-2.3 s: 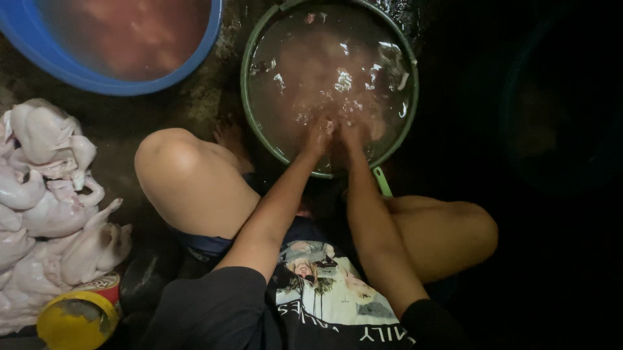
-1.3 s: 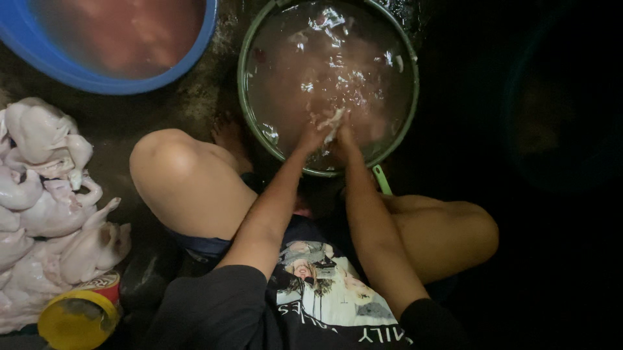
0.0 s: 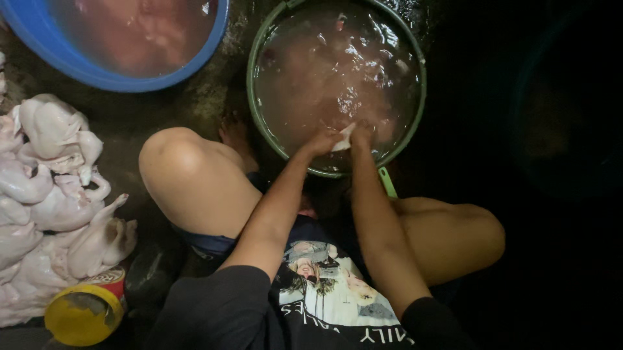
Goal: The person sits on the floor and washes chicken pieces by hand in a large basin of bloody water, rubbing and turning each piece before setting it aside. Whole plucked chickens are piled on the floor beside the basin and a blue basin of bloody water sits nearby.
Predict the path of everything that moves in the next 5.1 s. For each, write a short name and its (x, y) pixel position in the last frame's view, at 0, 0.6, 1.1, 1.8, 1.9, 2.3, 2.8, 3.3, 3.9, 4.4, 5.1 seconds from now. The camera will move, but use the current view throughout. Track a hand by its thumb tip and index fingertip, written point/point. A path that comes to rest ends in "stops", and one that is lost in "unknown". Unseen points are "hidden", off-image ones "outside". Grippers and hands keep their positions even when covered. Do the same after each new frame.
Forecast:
pale raw chicken piece: (344, 137) (337, 122) (348, 121) (332, 117) (341, 113) (595, 72) hidden hidden hidden hidden hidden
left hand: (353, 129)/(355, 133) (340, 114)/(341, 118) (358, 119)/(362, 111) (320, 101)/(316, 108) (322, 99)/(315, 98) (335, 119)/(333, 116) (333, 104)/(332, 98) (341, 99)/(338, 90) (346, 105)/(342, 98) (348, 103)/(349, 94) (339, 105)/(334, 95)
right hand: (352, 101)/(353, 110) (338, 104)/(333, 100) (358, 104)/(358, 101) (325, 104)/(330, 105) (347, 91)/(352, 91) (498, 92)/(519, 102) (326, 107)/(324, 101) (340, 98)/(347, 91) (343, 103)/(349, 99) (348, 96)/(352, 94) (340, 100)/(344, 96)

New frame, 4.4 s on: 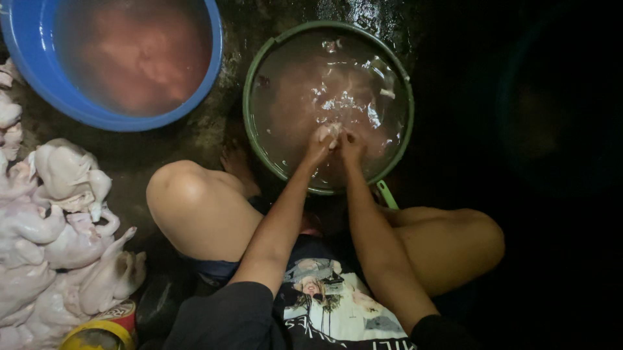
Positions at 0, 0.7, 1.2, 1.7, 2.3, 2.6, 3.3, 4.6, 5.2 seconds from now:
pale raw chicken piece: (330, 133) (323, 131) (323, 138) (323, 135) (322, 142) (330, 147) (327, 143) (318, 145) (318, 138)
left hand: (339, 124)/(340, 116) (331, 127)/(326, 118) (328, 126)/(328, 119) (316, 123)/(318, 130) (315, 130)/(309, 128) (322, 131)/(324, 133) (320, 127)/(331, 135) (323, 125)/(313, 124) (323, 127)/(313, 115)
right hand: (338, 118)/(342, 115) (331, 122)/(335, 118) (348, 119)/(355, 111) (316, 133)/(320, 109) (327, 121)/(330, 115) (336, 122)/(340, 113) (324, 128)/(319, 120) (318, 135)/(316, 134) (311, 143)/(311, 146)

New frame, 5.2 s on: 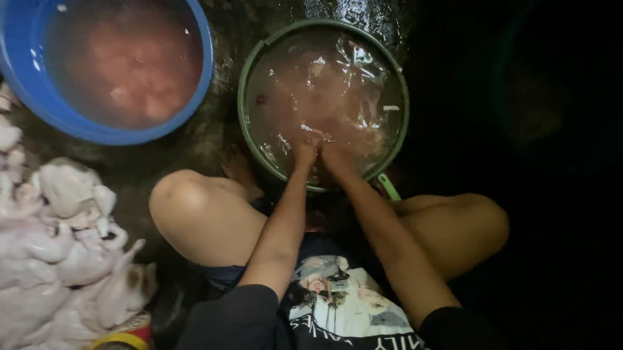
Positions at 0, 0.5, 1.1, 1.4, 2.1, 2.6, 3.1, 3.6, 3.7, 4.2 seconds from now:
pale raw chicken piece: (316, 135) (315, 129) (329, 137) (325, 136) (338, 137) (345, 136) (336, 131) (435, 92) (509, 73) hidden
left hand: (320, 124)/(309, 113) (309, 115)/(321, 116) (333, 126)/(332, 119) (322, 119)/(322, 119) (339, 139)/(331, 133) (345, 141)/(338, 134) (327, 129)/(328, 130) (313, 126)/(310, 131) (319, 132)/(315, 136) (320, 130)/(312, 127)
right hand: (309, 141)/(309, 144) (314, 120)/(328, 109) (333, 114)/(336, 121) (327, 114)/(318, 120) (334, 117)/(328, 120) (347, 116)/(351, 117) (326, 120)/(326, 120) (452, 89)/(435, 90) (507, 86)/(497, 76) (333, 107)/(331, 100)

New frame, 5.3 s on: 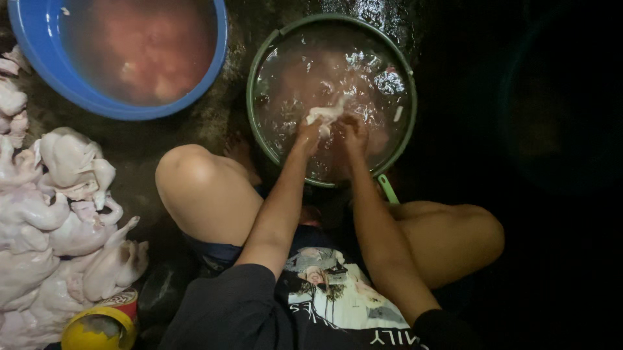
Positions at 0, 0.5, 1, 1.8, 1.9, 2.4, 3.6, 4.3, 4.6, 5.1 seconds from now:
long pale chicken piece: (327, 115) (345, 143) (349, 116) (348, 114) (350, 113) (338, 119) (354, 125) (332, 117) (349, 121) (311, 120)
left hand: (327, 104)/(322, 99) (357, 134)/(357, 132) (346, 121)/(352, 135) (343, 112)/(346, 122) (344, 115)/(340, 115) (337, 111)/(338, 111) (351, 129)/(349, 130) (331, 120)/(327, 122) (331, 116)/(318, 111) (299, 97)/(314, 106)
right hand: (337, 112)/(340, 100) (359, 104)/(353, 102) (349, 101)/(340, 103) (337, 106)/(329, 119) (338, 105)/(337, 115) (332, 111)/(329, 117) (364, 102)/(352, 107) (335, 108)/(328, 105) (341, 112)/(351, 109) (317, 115)/(329, 100)

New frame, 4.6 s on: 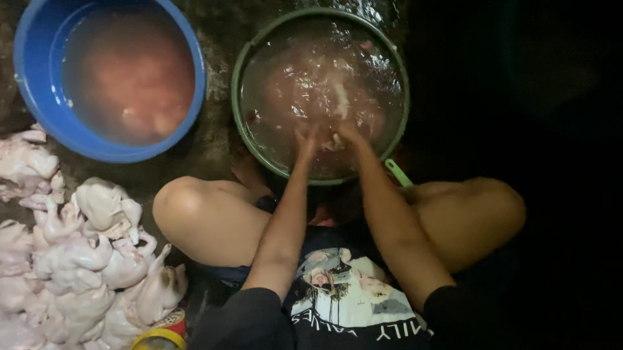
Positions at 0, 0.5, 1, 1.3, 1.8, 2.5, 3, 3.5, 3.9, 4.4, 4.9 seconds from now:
long pale chicken piece: (339, 112) (298, 121) (326, 117) (327, 126) (335, 117) (322, 131) (328, 120) (538, 43) hidden hidden hidden
small pale chicken piece: hidden hidden hidden hidden hidden hidden hidden hidden hidden (305, 116) (321, 101)
left hand: (318, 111)/(306, 110) (281, 101)/(300, 106) (312, 105)/(314, 123) (307, 102)/(312, 106) (332, 114)/(336, 119) (324, 107)/(336, 118) (327, 119)/(331, 124) (335, 129)/(328, 138) (331, 130)/(326, 138) (308, 102)/(322, 103) (325, 102)/(313, 85)
right hand: (327, 105)/(339, 99) (302, 115)/(312, 96) (323, 104)/(309, 112) (339, 97)/(313, 102) (324, 104)/(312, 104) (327, 99)/(324, 107) (314, 105)/(308, 113) (532, 33)/(542, 26) (338, 86)/(345, 76) (305, 109)/(307, 111) (315, 91)/(320, 92)

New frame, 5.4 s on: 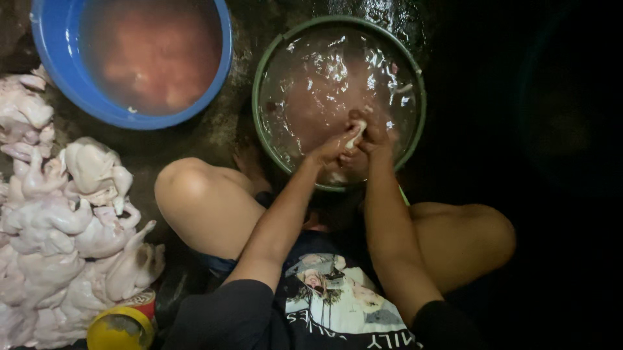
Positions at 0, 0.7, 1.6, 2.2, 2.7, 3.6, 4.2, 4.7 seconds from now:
small pale chicken piece: (356, 133) (342, 135) (540, 85) hidden hidden hidden hidden hidden
small pale chicken piece: hidden hidden hidden hidden hidden (354, 129) (345, 146) (337, 137)
left hand: (365, 123)/(368, 136) (348, 124)/(348, 141) (335, 112)/(331, 118) (317, 89)/(311, 100) (321, 125)/(314, 134) (347, 119)/(350, 119) (352, 127)/(353, 149) (345, 122)/(350, 137)
right hand: (356, 97)/(352, 98) (335, 121)/(325, 126) (531, 117)/(520, 97) (404, 85)/(398, 82) (325, 113)/(324, 121) (345, 94)/(353, 100) (357, 102)/(343, 110) (337, 108)/(327, 117)

